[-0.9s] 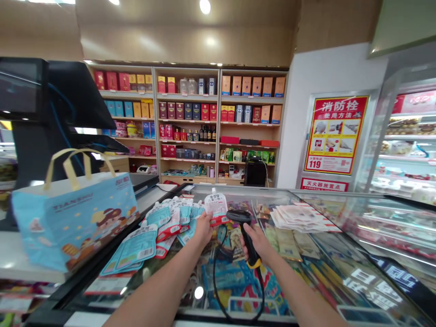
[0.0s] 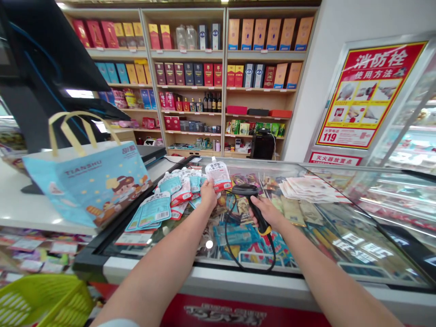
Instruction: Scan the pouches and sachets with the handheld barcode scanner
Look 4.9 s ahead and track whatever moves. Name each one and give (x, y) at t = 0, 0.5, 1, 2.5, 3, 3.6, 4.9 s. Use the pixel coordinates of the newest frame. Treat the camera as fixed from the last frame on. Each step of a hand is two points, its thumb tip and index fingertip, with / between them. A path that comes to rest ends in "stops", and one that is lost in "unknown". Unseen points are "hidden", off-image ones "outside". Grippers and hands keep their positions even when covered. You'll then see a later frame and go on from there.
black and yellow barcode scanner: (254, 206) (254, 206) (264, 203) (318, 210) (250, 195) (246, 200) (243, 204)
red and white spouted pouch: (219, 175) (218, 175) (231, 179) (347, 222) stops
blue spouted pouch: (154, 210) (154, 210) (154, 210) (154, 210) (159, 204) (170, 181) (205, 178)
left hand: (213, 177)/(214, 177) (213, 177)/(214, 177) (226, 180)/(225, 178) (257, 180)/(256, 178) (173, 183)/(161, 185) (167, 177)/(160, 178) (199, 173)/(201, 174)
right hand: (249, 196)/(251, 207) (249, 197)/(250, 207) (259, 189)/(259, 200) (315, 195)/(312, 205) (246, 182)/(247, 194) (242, 188)/(243, 196) (237, 192)/(239, 203)

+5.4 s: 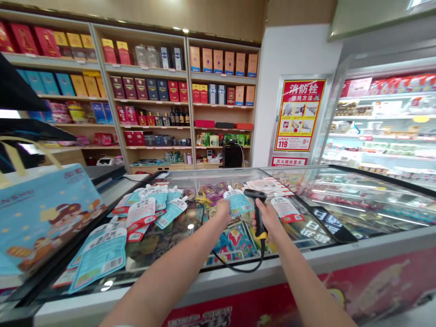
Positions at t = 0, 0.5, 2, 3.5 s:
black and yellow barcode scanner: (259, 212) (296, 219) (199, 212) (253, 214)
blue spouted pouch: (238, 202) (279, 208) (276, 214) (276, 214)
red and white spouted pouch: (141, 213) (141, 213) (147, 205) (221, 197)
left hand: (232, 195)/(233, 194) (270, 202)/(270, 200) (142, 203)/(141, 208) (216, 197)/(217, 194)
right hand: (255, 198)/(255, 211) (295, 204)/(290, 212) (194, 200)/(196, 209) (247, 200)/(248, 210)

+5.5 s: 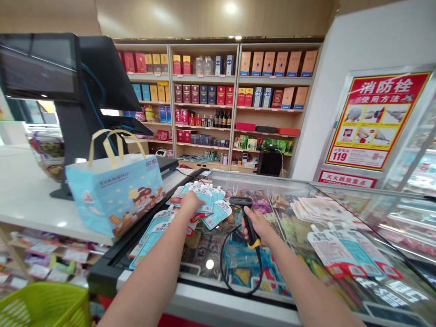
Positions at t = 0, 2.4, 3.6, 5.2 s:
black and yellow barcode scanner: (248, 221) (335, 236) (248, 219) (260, 218)
blue spouted pouch: hidden (305, 221) (295, 228) (295, 228)
blue spouted pouch: hidden (214, 194) (200, 194) (233, 194)
right hand: (242, 207)/(242, 216) (328, 217)/(329, 233) (242, 206)/(243, 216) (254, 203)/(254, 214)

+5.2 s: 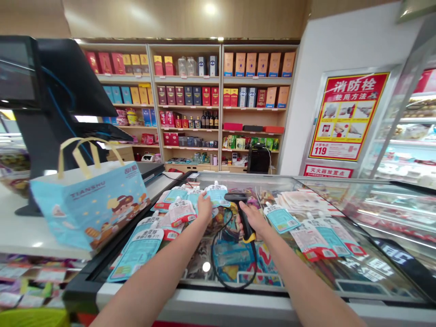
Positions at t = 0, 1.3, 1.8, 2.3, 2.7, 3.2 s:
black and yellow barcode scanner: (243, 215) (287, 221) (233, 209) (233, 217) (231, 218) (230, 221)
blue spouted pouch: (217, 194) hidden (286, 223) stops
red and white spouted pouch: (182, 213) (182, 213) (183, 212) (187, 202) (198, 190) (199, 191)
left hand: (209, 196)/(207, 191) (248, 202)/(240, 193) (187, 216)/(177, 206) (183, 195)/(182, 199) (190, 192)/(193, 194) (190, 193)/(193, 194)
right hand: (238, 202)/(238, 212) (281, 206)/(280, 216) (228, 197)/(229, 209) (228, 205)/(227, 211) (225, 208)/(227, 216) (224, 210)/(226, 223)

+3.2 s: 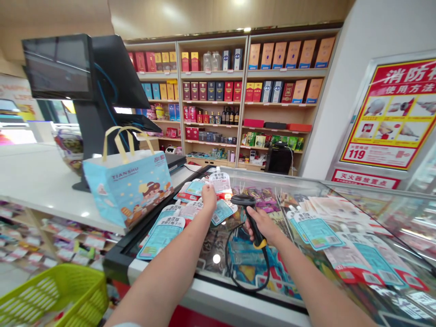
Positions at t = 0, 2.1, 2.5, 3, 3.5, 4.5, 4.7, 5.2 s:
black and yellow barcode scanner: (251, 219) (285, 216) (259, 212) (261, 215) (258, 219) (283, 213) (321, 218) (393, 240)
red and white spouted pouch: (221, 184) (338, 235) stops
blue spouted pouch: (223, 211) (225, 209) (223, 210) (228, 187) (227, 186) (253, 194) (288, 200) (343, 215)
left hand: (211, 185)/(213, 187) (228, 199)/(218, 196) (224, 195)/(214, 197) (221, 185)/(222, 186) (218, 186)/(221, 186) (245, 191)/(244, 191) (279, 196)/(278, 195) (333, 215)/(323, 202)
right hand: (245, 207)/(246, 220) (279, 200)/(280, 214) (256, 197)/(256, 212) (256, 201)/(257, 211) (253, 205)/(255, 222) (279, 196)/(278, 210) (317, 201)/(313, 209) (390, 221)/(382, 230)

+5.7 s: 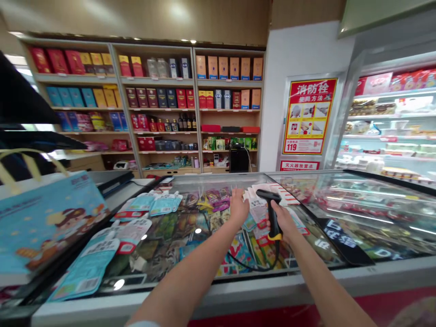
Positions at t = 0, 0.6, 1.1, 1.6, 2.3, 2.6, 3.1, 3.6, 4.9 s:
black and yellow barcode scanner: (272, 213) (211, 210) (203, 213) (198, 220) (197, 221) (198, 221) (217, 209) (269, 203) (220, 210)
blue spouted pouch: (87, 268) (94, 265) (93, 265) (137, 228) (172, 198) (172, 199) (199, 198) (247, 195) hidden
left hand: (244, 201)/(243, 190) (112, 261)/(93, 247) (98, 251)/(90, 259) unknown
right hand: (268, 200)/(267, 208) (207, 198)/(209, 210) (198, 202)/(198, 215) (192, 207)/(194, 215) (190, 211)/(193, 218) (191, 211)/(195, 219) (212, 197)/(213, 209) (264, 190)/(263, 197) (215, 198)/(216, 210)

